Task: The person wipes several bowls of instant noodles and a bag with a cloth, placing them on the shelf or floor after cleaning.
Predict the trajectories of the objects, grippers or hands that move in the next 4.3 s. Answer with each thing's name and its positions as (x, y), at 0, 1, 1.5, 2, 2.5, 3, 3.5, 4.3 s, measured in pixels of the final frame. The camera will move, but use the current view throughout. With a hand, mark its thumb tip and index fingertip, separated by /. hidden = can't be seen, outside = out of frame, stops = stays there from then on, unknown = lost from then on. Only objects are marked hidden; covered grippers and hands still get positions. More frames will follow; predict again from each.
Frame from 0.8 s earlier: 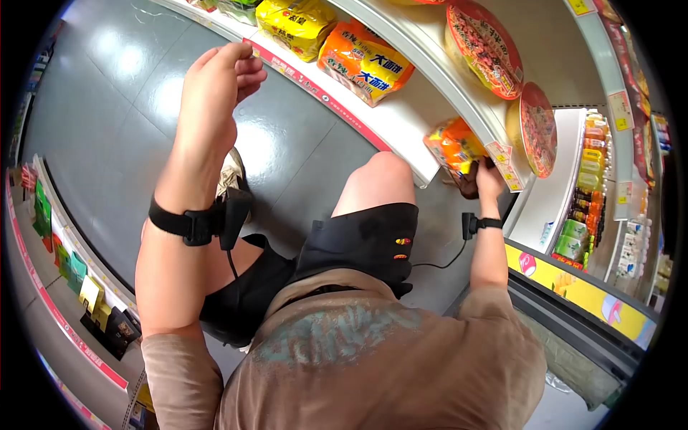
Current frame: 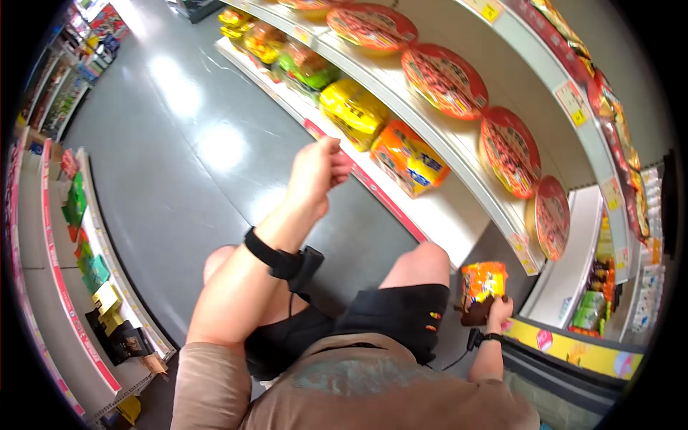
orange instant noodle multipack bag: (483, 284) (465, 292) (468, 290) (463, 300) (465, 295) (465, 294) (468, 296) (494, 276)
dark brown cloth: (476, 312) (460, 319) (453, 322) (474, 289) (451, 324) (449, 325) (452, 326) (489, 307)
left hand: (335, 139)/(340, 147) (341, 145)/(344, 154) (339, 147)/(342, 154) (339, 147)/(342, 155) (339, 148)/(341, 153) (357, 155)/(354, 164) (350, 151)/(350, 153) (345, 149)/(343, 157)
right hand: (499, 295)/(503, 297) (461, 303)/(469, 302) (462, 299)/(468, 299) (491, 278)/(498, 278) (460, 320)/(466, 321) (469, 317)/(472, 318) (470, 320)/(473, 319) (513, 296)/(518, 291)

